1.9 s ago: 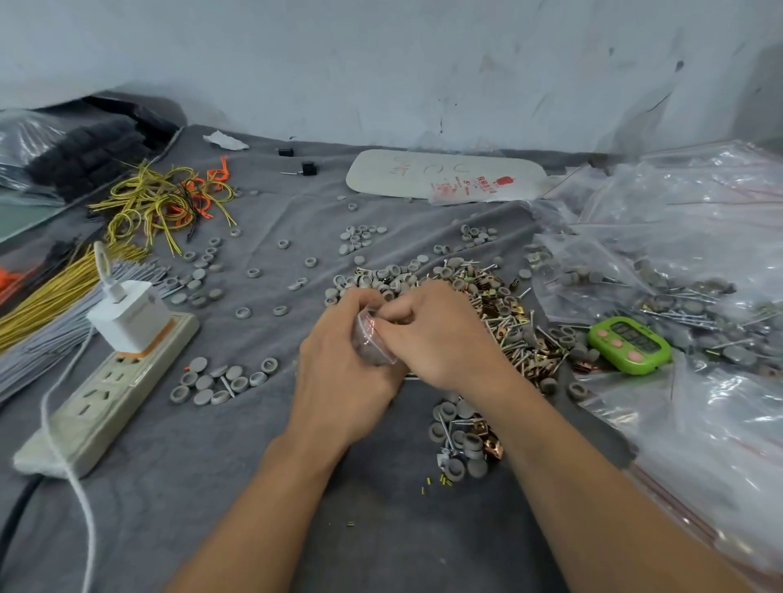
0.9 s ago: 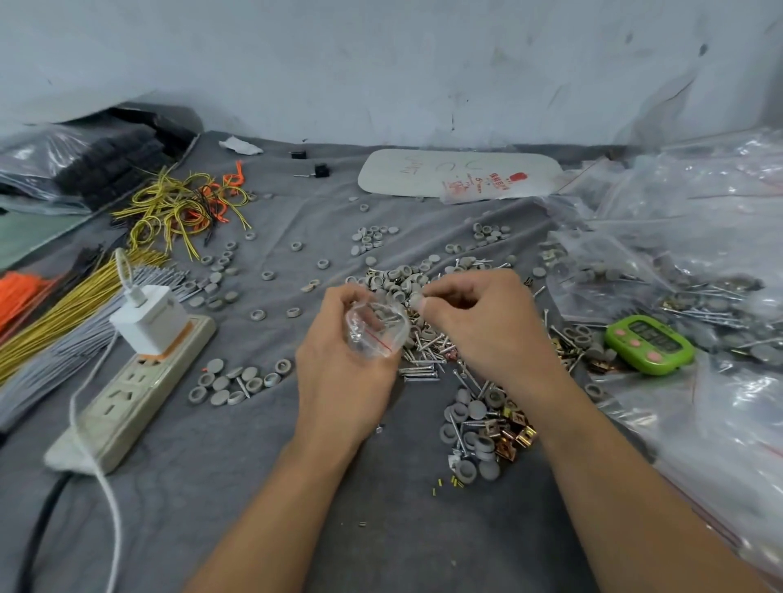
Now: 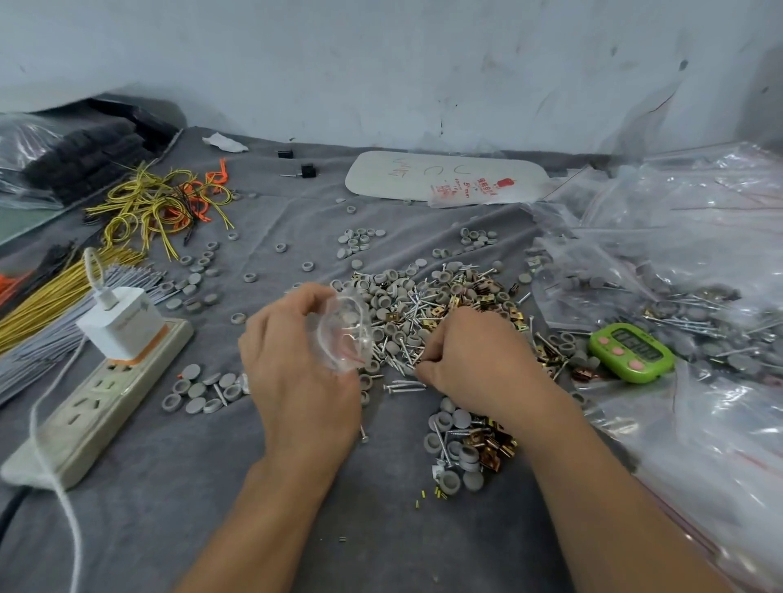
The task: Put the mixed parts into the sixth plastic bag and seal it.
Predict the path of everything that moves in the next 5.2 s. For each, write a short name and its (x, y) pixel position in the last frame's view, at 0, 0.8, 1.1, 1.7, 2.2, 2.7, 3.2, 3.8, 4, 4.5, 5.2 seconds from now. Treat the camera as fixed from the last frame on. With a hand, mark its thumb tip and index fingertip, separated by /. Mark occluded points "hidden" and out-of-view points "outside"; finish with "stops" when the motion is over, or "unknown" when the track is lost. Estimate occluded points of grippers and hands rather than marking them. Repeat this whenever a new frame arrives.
small clear zip bag with red stripe: (344, 333) (377, 343) (359, 328) (383, 319) (387, 314) (389, 312) (400, 326) (370, 284) (351, 272) (392, 304) (392, 302)
left hand: (339, 327)/(328, 292) (400, 347)/(381, 302) (394, 336)/(363, 282) (372, 343)/(399, 297) (404, 329)/(401, 283) (389, 341)/(402, 279) (401, 343)/(424, 288) (405, 297)/(384, 258) (394, 282)/(365, 242) (412, 322)/(409, 272) (411, 318)/(410, 272)
right hand: (412, 361)/(423, 369) (392, 306)/(381, 312) (403, 369)/(403, 369) (416, 372)/(421, 379) (396, 367)/(425, 370) (408, 363)/(429, 367) (401, 331)/(414, 339) (422, 342)/(420, 341) (415, 357)/(433, 357) (438, 309)/(438, 311) (445, 319)/(449, 321)

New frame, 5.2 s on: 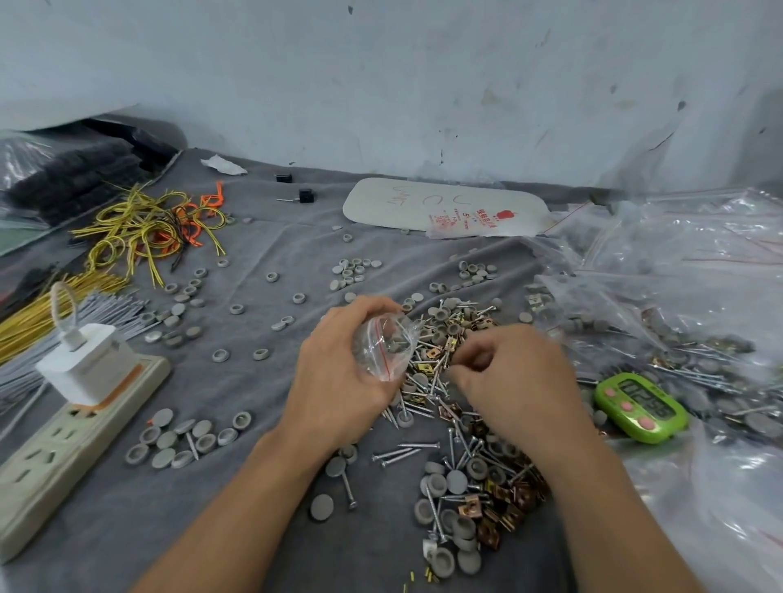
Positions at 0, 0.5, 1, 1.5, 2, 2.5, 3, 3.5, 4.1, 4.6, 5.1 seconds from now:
small clear zip bag with red stripe: (384, 347) (384, 348) (390, 354) (379, 339) (369, 333) (387, 359) (379, 340) (390, 348) (373, 333) (269, 227) (387, 342)
left hand: (405, 365)/(405, 316) (404, 364)/(403, 315) (420, 372)/(410, 300) (406, 356)/(386, 282) (398, 350)/(375, 276) (405, 377)/(408, 300) (404, 357)/(384, 279) (414, 363)/(391, 284) (404, 338)/(380, 269) (309, 239)/(250, 173) (374, 362)/(389, 280)
right hand: (441, 365)/(446, 368) (443, 394)/(454, 405) (422, 347)/(416, 345) (459, 312)/(448, 329) (436, 380)/(449, 387) (394, 364)/(381, 355) (438, 383)/(427, 385) (444, 342)/(444, 341) (469, 310)/(461, 312) (465, 338)/(459, 342) (438, 407)/(458, 406)

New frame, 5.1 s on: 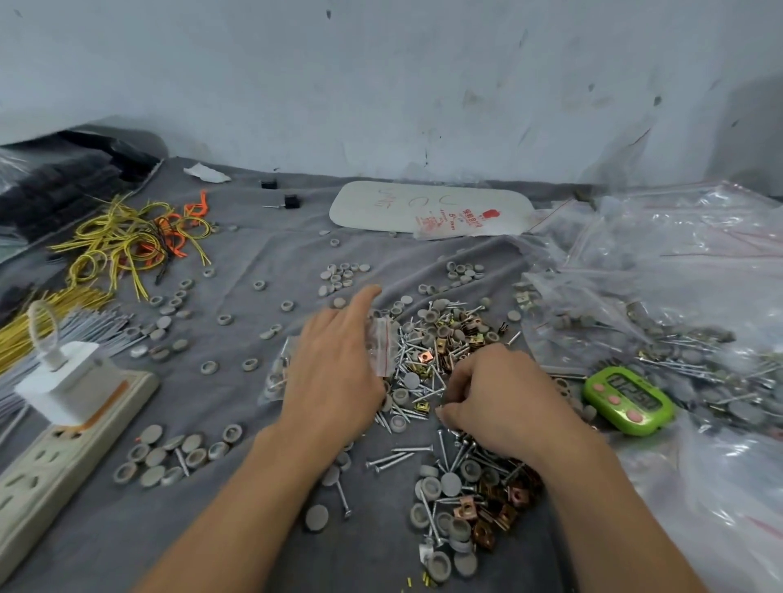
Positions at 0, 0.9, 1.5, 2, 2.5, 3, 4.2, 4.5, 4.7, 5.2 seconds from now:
left hand: (365, 368)/(376, 285) (366, 362)/(358, 278) (364, 361)/(356, 277) (360, 367)/(356, 278) (365, 365)/(361, 284) (380, 375)/(382, 288) (408, 370)/(390, 279) stops
right hand: (430, 410)/(450, 408) (423, 351)/(415, 345) (441, 345)/(439, 351) (452, 342)/(441, 336) (420, 351)/(417, 347) (409, 342)/(413, 342) (459, 384)/(463, 374) (451, 397)/(448, 387) (449, 400)/(444, 394) (460, 362)/(454, 353)

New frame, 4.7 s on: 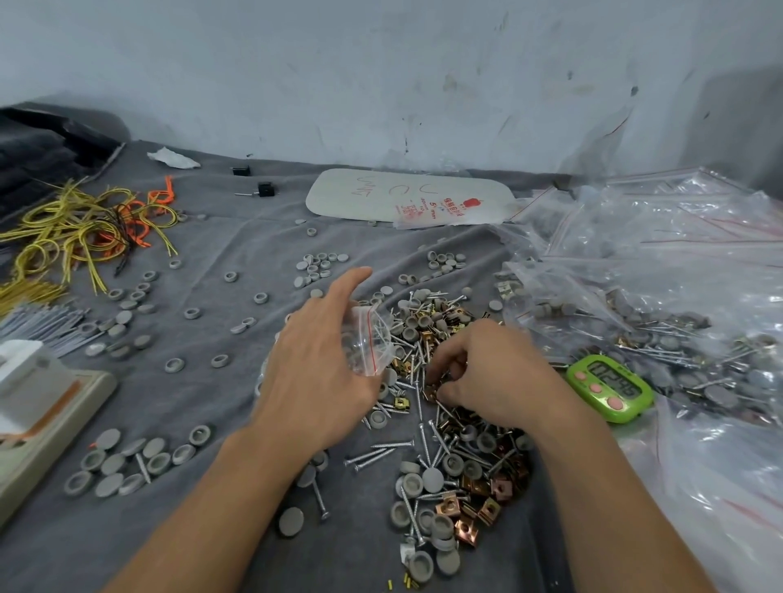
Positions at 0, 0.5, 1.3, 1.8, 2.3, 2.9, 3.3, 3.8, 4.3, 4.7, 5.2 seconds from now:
left hand: (383, 366)/(369, 270) (384, 364)/(366, 268) (375, 367)/(363, 274) (384, 368)/(374, 273) (377, 367)/(365, 269) (374, 373)/(366, 274) (383, 370)/(375, 276) (390, 368)/(383, 278) (396, 353)/(367, 265) (399, 357)/(373, 271) (393, 357)/(374, 274)
right hand: (430, 393)/(426, 387) (441, 353)/(435, 344) (441, 428)/(442, 423) (488, 561)/(462, 486) (444, 377)/(434, 372) (427, 332)/(420, 357) (416, 327)/(427, 359) (383, 351)/(376, 362) (441, 334)/(418, 322) (421, 324)/(428, 321) (393, 327)/(381, 325)

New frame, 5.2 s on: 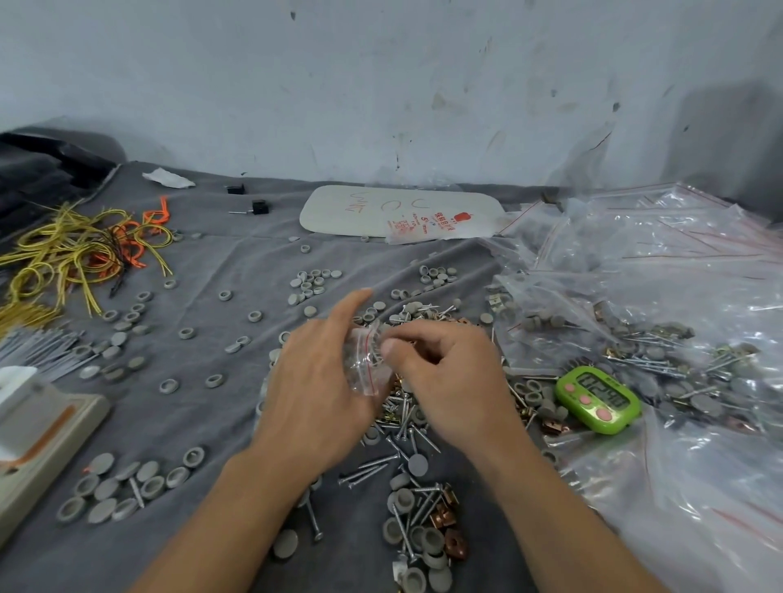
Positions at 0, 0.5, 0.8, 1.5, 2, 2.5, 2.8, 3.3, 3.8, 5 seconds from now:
right hand: (385, 344)/(373, 343) (426, 431)/(430, 400) (433, 367)/(443, 384) (423, 368)/(429, 392) (460, 340)/(440, 322) (516, 392)/(498, 397) (498, 432)/(505, 420) (471, 361)/(467, 376) (473, 376)/(449, 391) (428, 389)/(409, 384)

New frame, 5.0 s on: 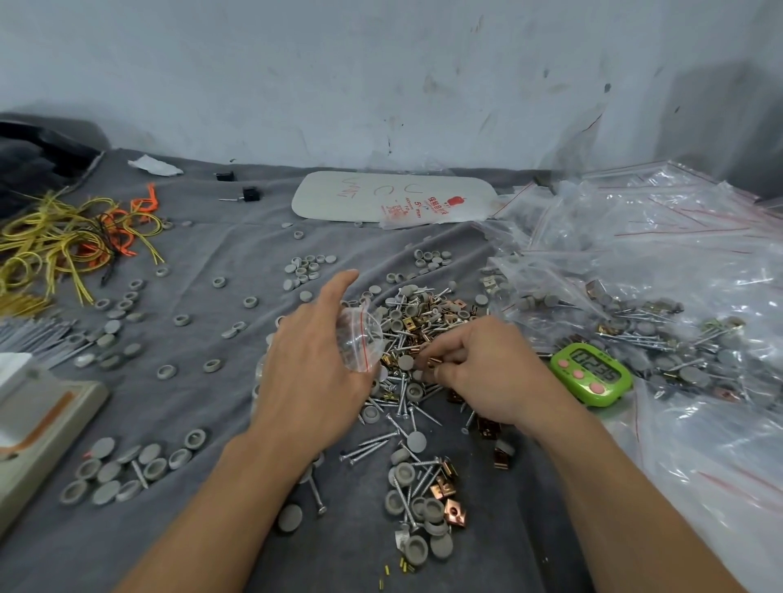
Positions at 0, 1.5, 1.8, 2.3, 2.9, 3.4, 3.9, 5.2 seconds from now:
small clear zip bag with red stripe: (358, 340) (335, 316) (322, 309) (338, 315) (359, 331) (364, 343) stops
left hand: (375, 362)/(352, 273) (363, 330)/(326, 259) (345, 329)/(314, 253) (359, 333)/(323, 253) (376, 367)/(352, 267) (383, 365)/(363, 277) stops
right hand: (425, 369)/(407, 364) (340, 288)/(327, 284) (377, 287)/(370, 291) (382, 279)/(368, 275) (467, 293)/(459, 284) (487, 361)/(486, 358) (491, 378)/(485, 379) (443, 337)/(486, 380)

